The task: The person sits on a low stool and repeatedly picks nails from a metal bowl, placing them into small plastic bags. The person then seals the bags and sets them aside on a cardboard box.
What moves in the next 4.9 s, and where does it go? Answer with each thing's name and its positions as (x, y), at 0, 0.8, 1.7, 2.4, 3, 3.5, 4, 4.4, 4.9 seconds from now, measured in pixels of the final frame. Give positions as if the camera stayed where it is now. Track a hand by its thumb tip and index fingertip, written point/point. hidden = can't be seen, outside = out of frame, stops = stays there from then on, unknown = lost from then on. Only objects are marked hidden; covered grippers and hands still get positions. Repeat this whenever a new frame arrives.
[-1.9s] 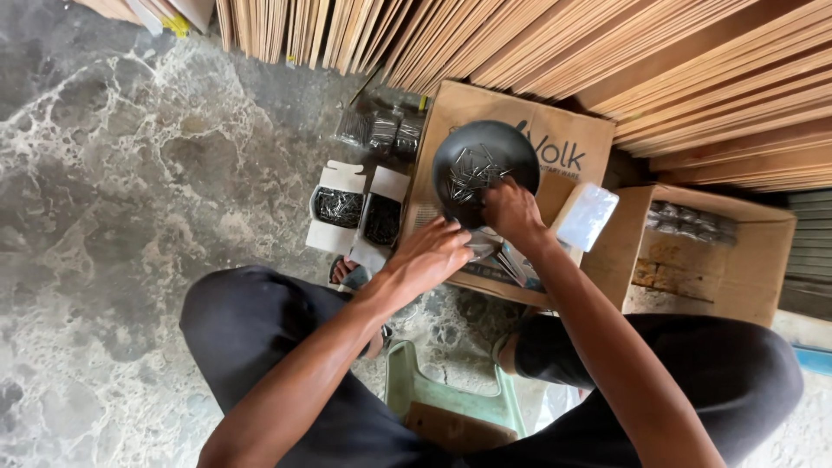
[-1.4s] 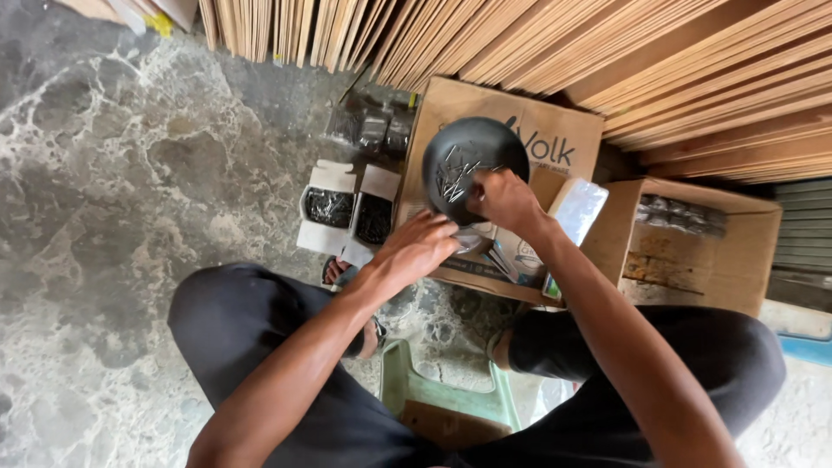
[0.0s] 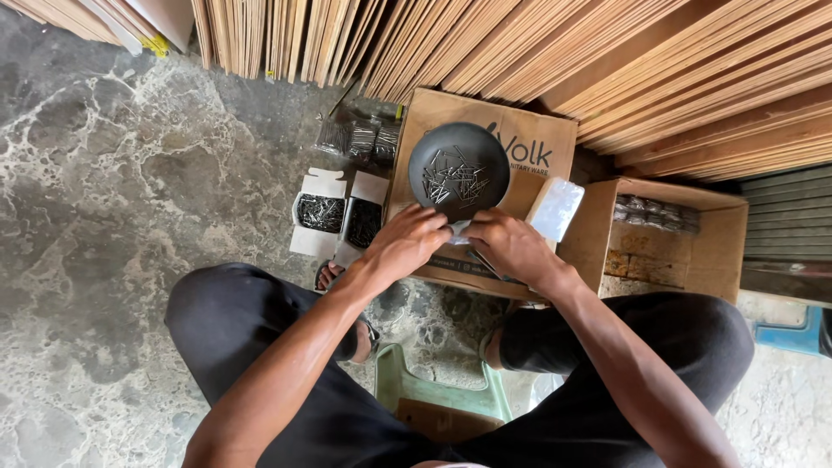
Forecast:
small clear plastic bag: (458, 233) (456, 235) (458, 235) (458, 236) (457, 241) (456, 240) (454, 239) (455, 240) (444, 254)
left hand: (437, 239)/(447, 239) (434, 249)/(434, 248) (438, 250)/(435, 251) (436, 243)/(447, 247) (429, 250)/(438, 250) (441, 253)/(435, 254) (433, 251)/(430, 254) (430, 248)/(432, 252) (429, 262)/(425, 265)
right hand: (469, 243)/(465, 242) (466, 200)/(476, 197) (470, 203)/(466, 194) (464, 238)/(460, 237) (469, 259)/(460, 258) (469, 200)/(467, 192) (466, 199)/(468, 190) (473, 187)/(471, 177) (456, 255)/(454, 246)

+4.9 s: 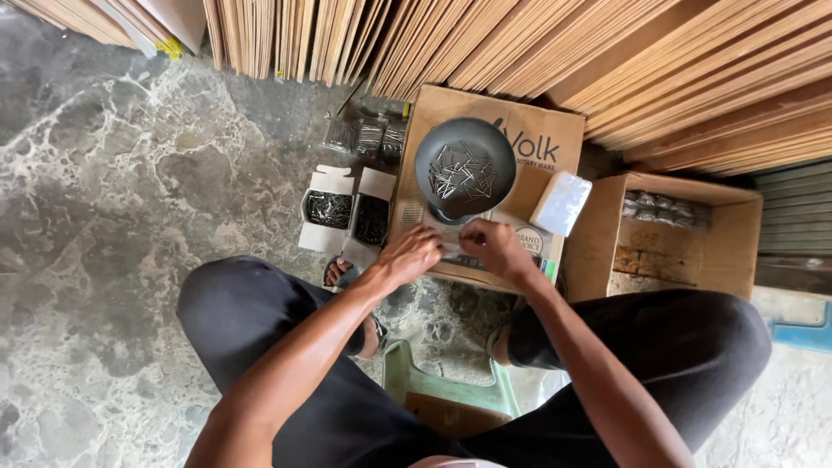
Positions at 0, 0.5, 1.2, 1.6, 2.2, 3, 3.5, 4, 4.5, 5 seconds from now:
right hand: (463, 246)/(461, 238) (446, 256)/(444, 250) (445, 269)/(447, 259) (453, 259)/(456, 256) (448, 268)/(451, 261) (463, 258)/(460, 252) (461, 258)/(456, 254) (451, 258)/(444, 257) (467, 190)/(472, 180) (462, 185)/(471, 180)

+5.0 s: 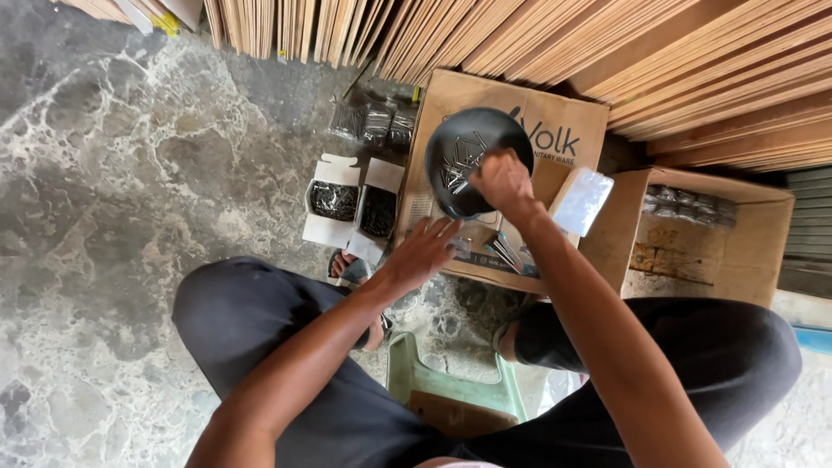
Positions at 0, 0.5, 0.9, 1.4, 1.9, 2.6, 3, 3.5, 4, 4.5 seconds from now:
right hand: (474, 180)/(485, 175) (486, 198)/(484, 189) (458, 249)/(456, 247) (460, 248)/(457, 243) (460, 245)/(456, 241) (458, 261)/(461, 255) (462, 254)/(460, 251) (474, 195)/(472, 189) (462, 186)/(464, 181) (481, 188)/(481, 182)

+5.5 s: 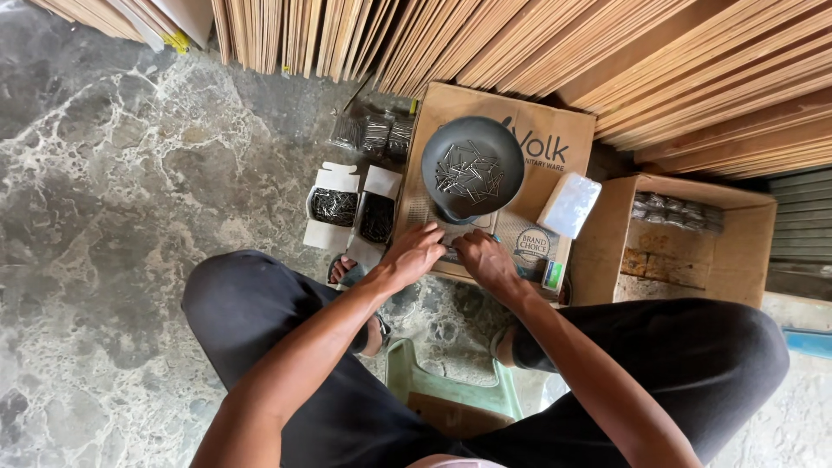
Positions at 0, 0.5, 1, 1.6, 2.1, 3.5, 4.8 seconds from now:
right hand: (456, 251)/(459, 252) (460, 249)/(459, 252) (479, 209)/(479, 200) (468, 200)/(480, 191) (469, 182)/(473, 174) (462, 248)/(454, 245) (461, 263)/(457, 255)

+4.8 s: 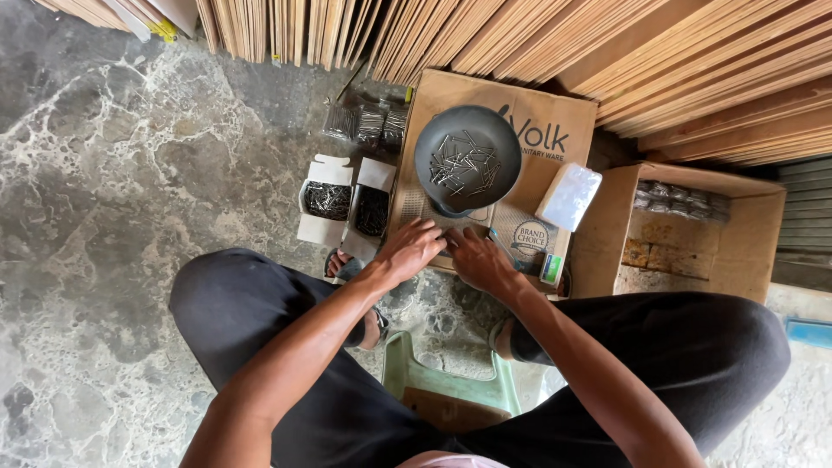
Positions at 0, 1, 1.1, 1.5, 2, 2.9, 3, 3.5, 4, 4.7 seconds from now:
right hand: (456, 258)/(452, 250) (457, 261)/(453, 252) (458, 262)/(453, 254) (457, 261)/(452, 258) (457, 237)/(453, 233) (453, 188)/(459, 179) (456, 185)/(462, 179) (464, 197)/(457, 196) (457, 239)/(455, 241) (448, 236)/(448, 234)

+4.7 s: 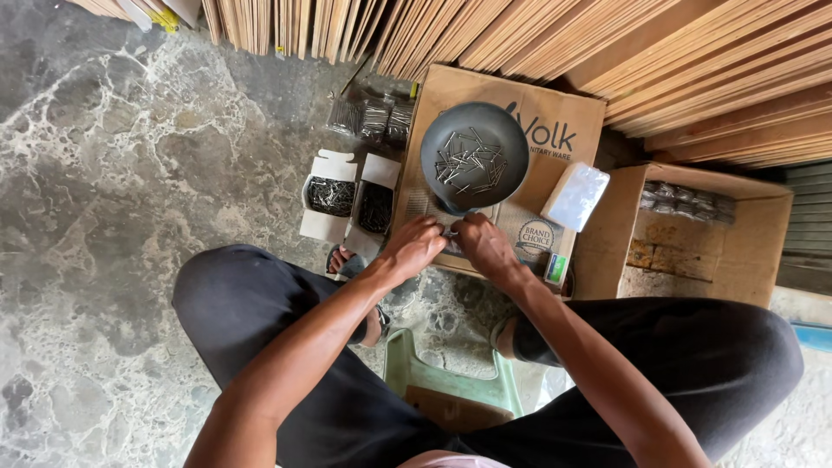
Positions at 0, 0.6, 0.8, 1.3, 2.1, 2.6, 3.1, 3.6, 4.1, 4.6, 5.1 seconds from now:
right hand: (454, 236)/(454, 234) (452, 240)/(449, 235) (458, 235)/(455, 234) (464, 234)/(458, 233) (454, 241)/(449, 241) (454, 245)/(445, 242) (476, 192)/(472, 183) (455, 187)/(467, 181) (460, 237)/(459, 232) (453, 241)/(453, 238) (454, 240)/(451, 241)

